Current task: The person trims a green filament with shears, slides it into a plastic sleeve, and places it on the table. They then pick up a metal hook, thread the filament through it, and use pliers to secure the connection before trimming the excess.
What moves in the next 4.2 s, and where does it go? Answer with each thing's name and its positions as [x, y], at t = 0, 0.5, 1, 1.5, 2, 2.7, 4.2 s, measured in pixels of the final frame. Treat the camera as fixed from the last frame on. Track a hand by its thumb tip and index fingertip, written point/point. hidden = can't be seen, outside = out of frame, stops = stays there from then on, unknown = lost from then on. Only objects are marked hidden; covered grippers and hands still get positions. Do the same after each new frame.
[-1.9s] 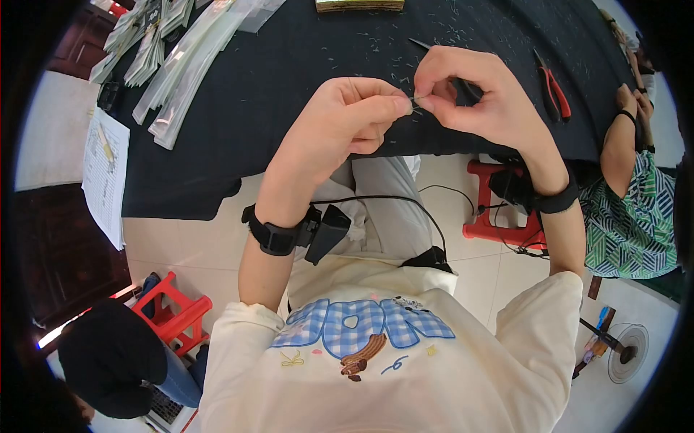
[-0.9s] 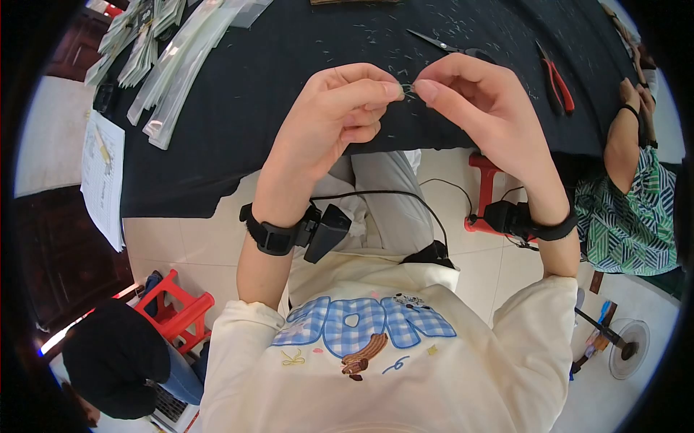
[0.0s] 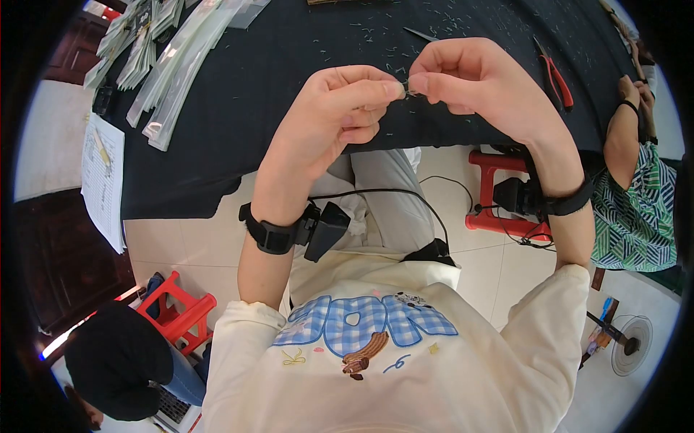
right hand: [418, 83]/[410, 91] [417, 93]/[417, 86] [418, 102]/[413, 91] [426, 98]/[428, 92] [423, 103]/[425, 97] [425, 103]/[420, 92] [424, 102]/[419, 96]

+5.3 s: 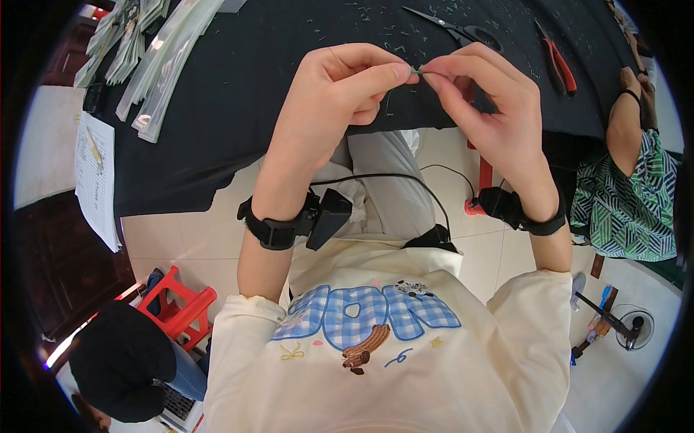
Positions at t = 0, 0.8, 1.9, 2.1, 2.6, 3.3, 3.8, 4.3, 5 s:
thin green filament: [413, 71] [413, 75] [414, 70] [413, 94] [448, 91] [442, 91] [441, 89] [442, 89] [431, 89]
small metal hook: [420, 73] [420, 75] [467, 82] [465, 85] [456, 91] [448, 90] [445, 90] [447, 91] [434, 90]
left hand: [404, 72]/[411, 75] [404, 73]/[410, 75] [262, 22]/[286, 27] [341, 25]/[385, 39] [440, 94]/[443, 92] [435, 90]/[431, 92] [435, 88]/[434, 92] [437, 92]/[435, 92] [415, 93]/[416, 92]
right hand: [436, 80]/[433, 71] [433, 86]/[432, 74] [476, 92]/[478, 84] [475, 96]/[479, 87] [467, 102]/[469, 91] [462, 102]/[464, 91] [459, 104]/[461, 88] [460, 106]/[460, 92] [449, 98]/[447, 88]

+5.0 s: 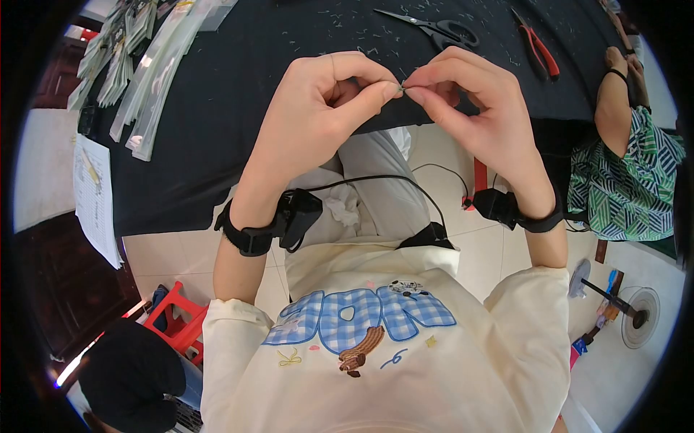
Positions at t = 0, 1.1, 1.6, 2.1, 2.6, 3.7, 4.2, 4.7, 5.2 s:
red and black pliers: [534, 42] [534, 42] [534, 42] [534, 42] [533, 36] [422, 101] [396, 115] [379, 115] [376, 113]
thin green filament: [400, 88] [399, 94] [396, 96] [372, 62] [354, 52] [341, 51] stops
small metal hook: [403, 88] [402, 94] [399, 96] [375, 59] [356, 46] [339, 45] stops
left hand: [384, 93]/[387, 92] [385, 97]/[388, 100] [383, 102]/[386, 104] [366, 68]/[368, 75] [344, 66]/[346, 64] [333, 63]/[334, 60] [332, 67]/[330, 60] stops
right hand: [419, 94]/[416, 84] [418, 103]/[415, 90] [415, 104]/[411, 93] [539, 41]/[540, 30] [531, 47]/[543, 50] [435, 109]/[424, 118] [399, 142]/[400, 133] [383, 134]/[387, 132] [372, 133]/[403, 140]

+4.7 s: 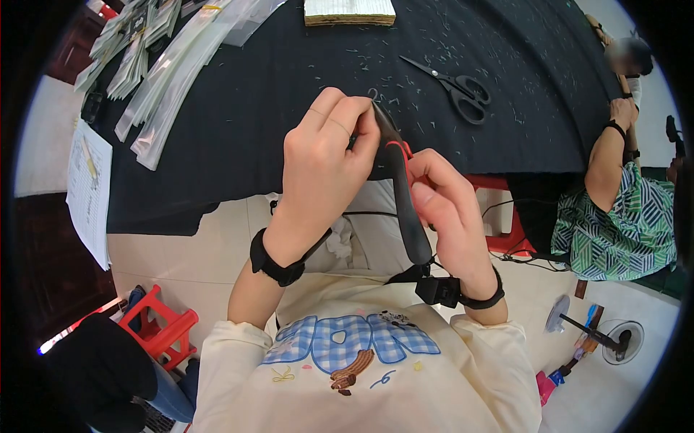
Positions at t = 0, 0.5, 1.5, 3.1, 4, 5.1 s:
red and black pliers: [400, 171] [399, 169] [399, 166] [398, 168] [420, 171] [520, 100]
right hand: [405, 192]/[406, 188] [396, 191]/[420, 197] [399, 192]/[411, 195] [398, 190]/[397, 194] [435, 199]/[417, 190] [463, 104]/[469, 83]

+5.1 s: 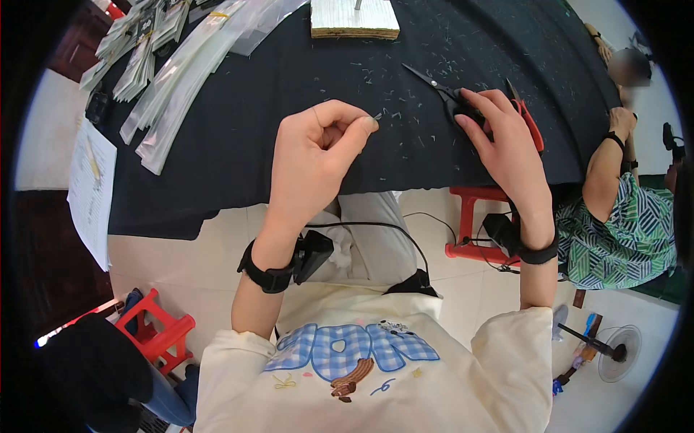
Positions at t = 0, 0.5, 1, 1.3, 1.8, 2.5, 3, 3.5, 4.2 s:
black scissors: [447, 93] [445, 114] [440, 142] [433, 147] [429, 142] [429, 148] [428, 149] [425, 153] [419, 159]
right hand: [464, 119]/[470, 98] [468, 144]/[471, 120] [462, 175]/[467, 139] [459, 179]/[469, 138] [460, 169]/[465, 134] [460, 173]/[464, 141] [460, 175]/[465, 146] [456, 180]/[462, 154] [443, 188]/[459, 173]

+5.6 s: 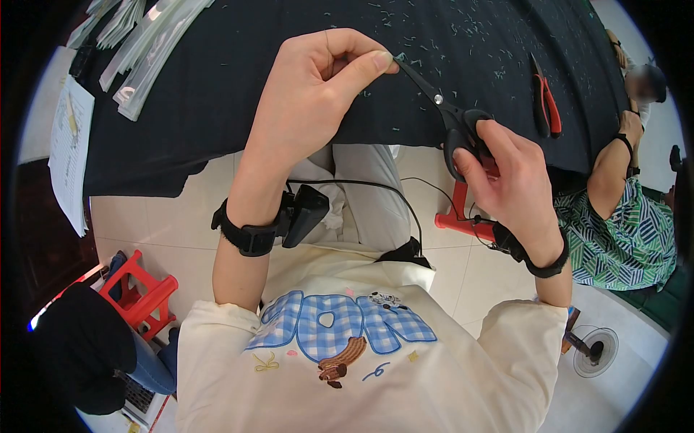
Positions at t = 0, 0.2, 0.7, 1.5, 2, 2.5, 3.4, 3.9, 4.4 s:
black scissors: [448, 110] [448, 109] [450, 112] [450, 113] [446, 109] [444, 110] [440, 112] [435, 112] [433, 113]
right hand: [457, 155]/[479, 147] [457, 154]/[480, 147] [457, 154]/[478, 146] [455, 156]/[478, 137] [451, 155]/[474, 142] [449, 158]/[472, 150] [439, 159]/[462, 151] [436, 158]/[459, 150] [433, 159]/[456, 152]

